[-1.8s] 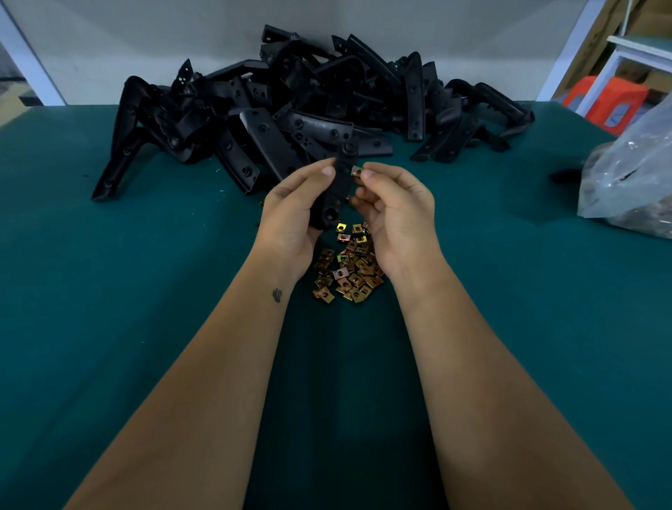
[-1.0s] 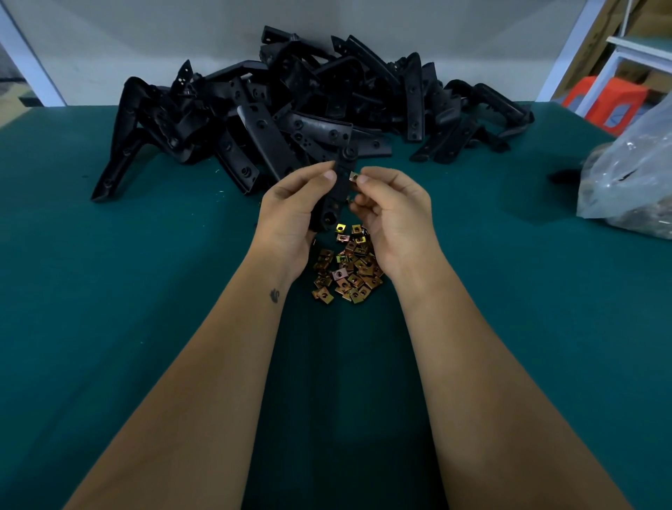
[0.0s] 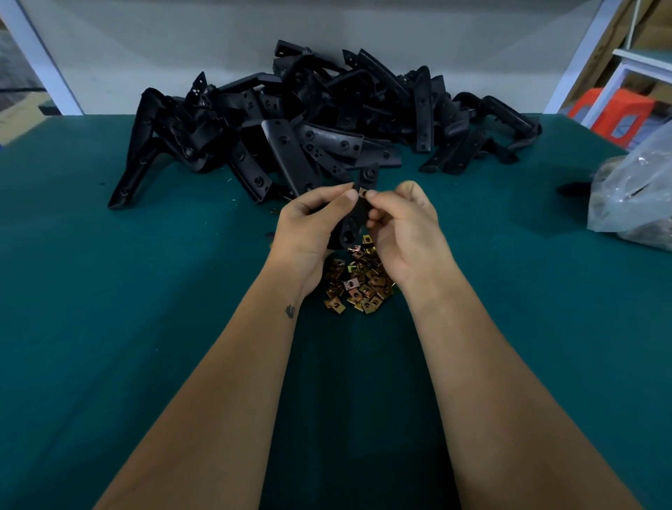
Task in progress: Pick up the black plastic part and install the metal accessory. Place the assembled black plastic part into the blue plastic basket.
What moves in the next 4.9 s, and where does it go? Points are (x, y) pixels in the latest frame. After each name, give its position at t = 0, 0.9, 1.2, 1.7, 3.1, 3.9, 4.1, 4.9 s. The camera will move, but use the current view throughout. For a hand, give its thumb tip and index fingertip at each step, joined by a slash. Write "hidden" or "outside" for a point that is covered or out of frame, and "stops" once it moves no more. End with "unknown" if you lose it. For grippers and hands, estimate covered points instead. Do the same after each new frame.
black plastic angled bracket: (303, 177) (295, 176) (295, 178) (324, 185) outside outside outside hidden
copper-colored metal clip nut: (363, 192) (363, 182) (367, 184) (387, 178) hidden hidden hidden hidden
left hand: (354, 197)/(359, 190) (342, 192)/(355, 177) (348, 195)/(358, 181) (304, 178)/(282, 180) outside outside outside (387, 227)/(400, 225)
right hand: (367, 198)/(401, 202) (338, 185)/(358, 202) (349, 186)/(372, 212) (369, 184)/(373, 202) outside outside outside (389, 223)/(377, 222)

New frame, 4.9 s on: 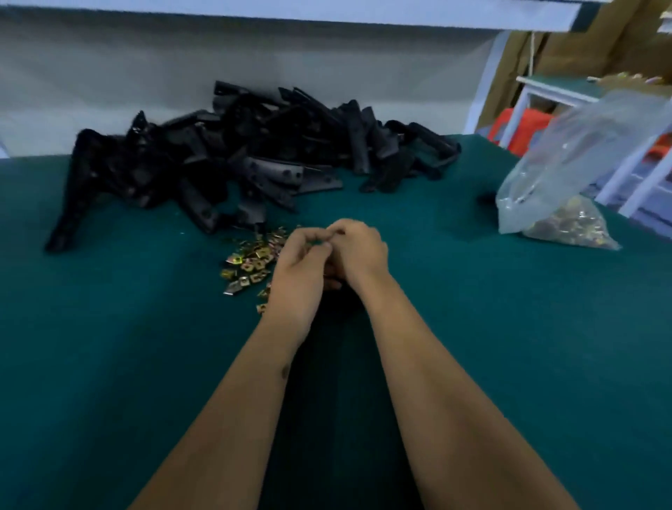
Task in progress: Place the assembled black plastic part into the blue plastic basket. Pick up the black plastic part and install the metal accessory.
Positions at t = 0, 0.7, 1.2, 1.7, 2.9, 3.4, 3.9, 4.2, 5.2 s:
black plastic angled bracket: (273, 192) (279, 197) (262, 195) (199, 206) (184, 214) (180, 215) (182, 216) (181, 215) (208, 208)
left hand: (322, 244)/(333, 242) (248, 234)/(260, 224) (253, 216)/(233, 207) (242, 212)/(226, 211) (241, 217)/(224, 222) (237, 216)/(222, 221) (237, 217)/(224, 220) (236, 215)/(224, 222) (254, 218)/(248, 217)
right hand: (326, 241)/(316, 240) (279, 212)/(287, 204) (293, 239)/(287, 229) (328, 221)/(319, 217) (278, 251)/(265, 237) (321, 226)/(307, 220) (264, 262)/(285, 267) (271, 257)/(276, 258) (292, 219)/(288, 206)

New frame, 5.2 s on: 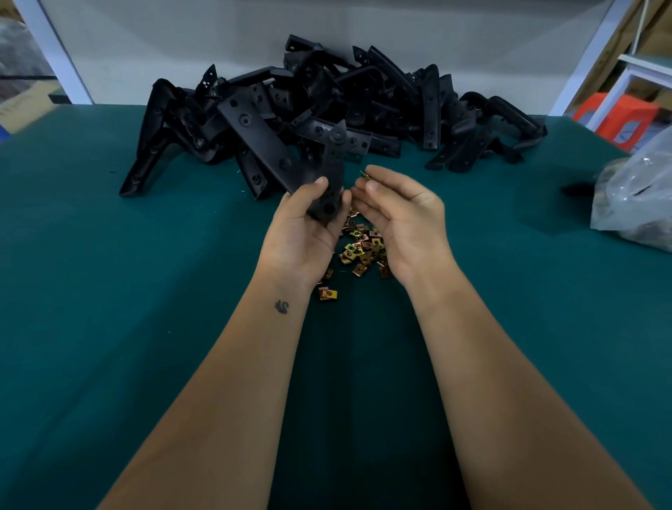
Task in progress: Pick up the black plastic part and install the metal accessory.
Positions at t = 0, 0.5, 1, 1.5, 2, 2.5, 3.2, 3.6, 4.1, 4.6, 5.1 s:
black plastic angled bracket: (286, 166) (295, 166) (304, 166) (313, 166) (323, 170) (324, 170) (256, 162) (224, 168) (256, 162) (313, 165) (321, 162)
yellow-gold metal clip nut: (364, 175) (363, 175) (371, 173) (376, 176) (387, 180) (384, 182) (314, 148) (276, 148) (314, 158) hidden hidden
left hand: (329, 182)/(322, 181) (338, 186)/(332, 177) (346, 190)/(344, 182) (350, 195)/(346, 183) (369, 211)/(359, 186) (370, 213)/(360, 188) (315, 183)/(303, 167) (281, 179)/(265, 168) (308, 182)/(293, 171) (340, 199)/(351, 193) (345, 194)/(351, 196)
right hand: (368, 189)/(366, 174) (365, 191)/(367, 175) (372, 189)/(373, 175) (373, 192)/(375, 179) (361, 179)/(379, 179) (367, 176)/(383, 180) (339, 193)/(333, 193) (319, 243)/(332, 244) (353, 202)/(346, 189) (356, 195)/(355, 182) (360, 194)/(370, 175)

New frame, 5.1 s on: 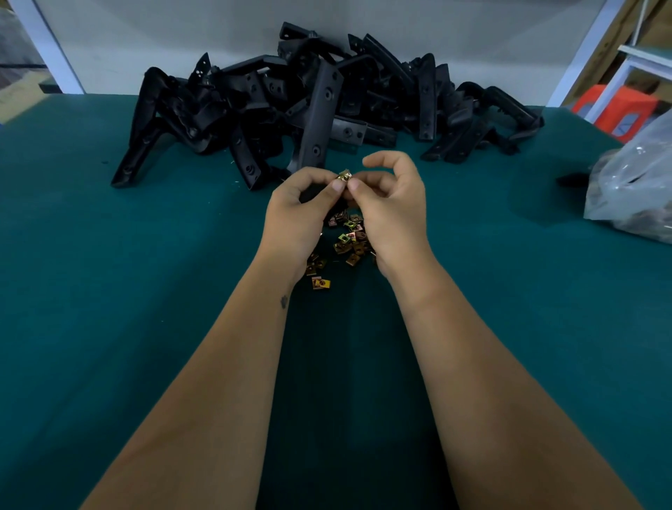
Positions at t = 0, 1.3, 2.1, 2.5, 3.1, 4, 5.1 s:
black plastic angled bracket: (314, 150) (323, 151) (330, 159) (297, 155) (297, 150) (300, 149) (288, 155)
yellow-gold metal clip nut: hidden hidden (348, 193) (343, 177) (341, 153) (341, 139) (344, 148)
brass metal clip nut: (344, 177) (343, 181) (371, 172) (380, 166) (338, 184) (342, 177) (344, 186)
left hand: (338, 183)/(345, 185) (338, 191)/(348, 198) (346, 196)/(352, 203) (314, 174)/(327, 167) (309, 166)/(325, 158) (321, 161)/(339, 145) (337, 175)/(339, 151)
right hand: (354, 183)/(363, 163) (349, 186)/(345, 183) (374, 174)/(367, 171) (383, 174)/(378, 167) (344, 191)/(340, 189) (345, 181)/(344, 188) (348, 185)/(349, 192)

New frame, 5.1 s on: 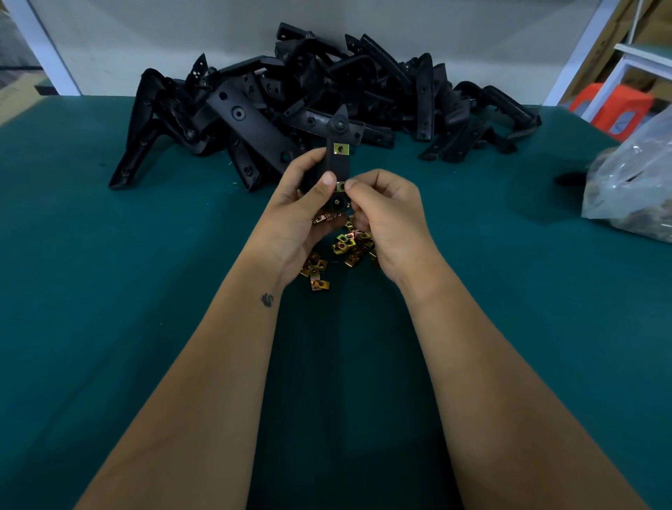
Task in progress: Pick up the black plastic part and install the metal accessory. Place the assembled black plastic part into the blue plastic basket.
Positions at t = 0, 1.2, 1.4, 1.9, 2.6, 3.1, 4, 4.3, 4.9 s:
black plastic angled bracket: (286, 157) (275, 187) (273, 185) (277, 192) (283, 183) (338, 189) (513, 231) outside outside
yellow-gold metal clip nut: (341, 149) (317, 145) (320, 146) (315, 143) (342, 158) (375, 145) (567, 177) outside outside
brass metal clip nut: (341, 187) (342, 174) (344, 176) (343, 169) (373, 172) (393, 175) (601, 206) outside outside
left hand: (335, 176)/(336, 152) (331, 175)/(326, 156) (331, 174)/(327, 155) (333, 172)/(334, 157) (336, 169)/(349, 172) (308, 176)/(285, 140) (447, 210)/(449, 207) outside outside
right hand: (346, 186)/(347, 193) (331, 178)/(343, 188) (329, 182)/(345, 178) (338, 176)/(347, 171) (341, 177)/(345, 159) (366, 165)/(377, 145) (532, 217)/(546, 209) outside outside

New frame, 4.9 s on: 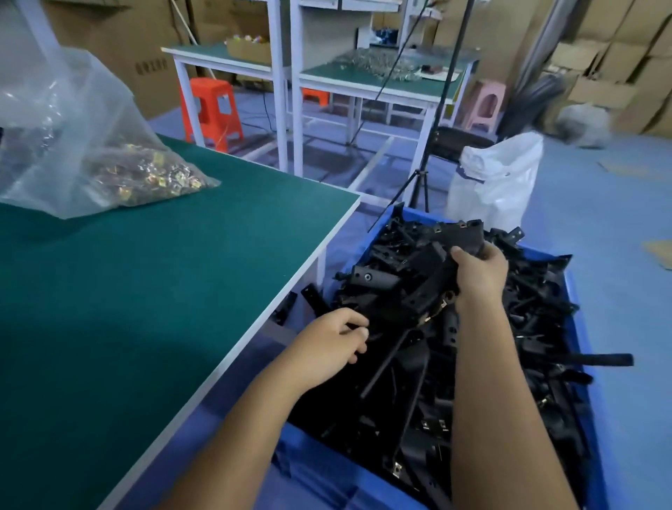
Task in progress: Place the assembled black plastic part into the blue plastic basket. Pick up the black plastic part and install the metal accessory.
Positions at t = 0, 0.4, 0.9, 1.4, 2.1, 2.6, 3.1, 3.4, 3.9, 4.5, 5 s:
black plastic angled bracket: (441, 276) (457, 264) hidden hidden hidden hidden hidden hidden hidden hidden hidden
left hand: (365, 326)/(373, 322) (345, 316)/(359, 314) (275, 263)/(297, 259) outside outside outside unknown
right hand: (453, 248)/(461, 241) (469, 268)/(498, 253) (427, 224)/(450, 206) outside outside outside outside outside outside outside outside

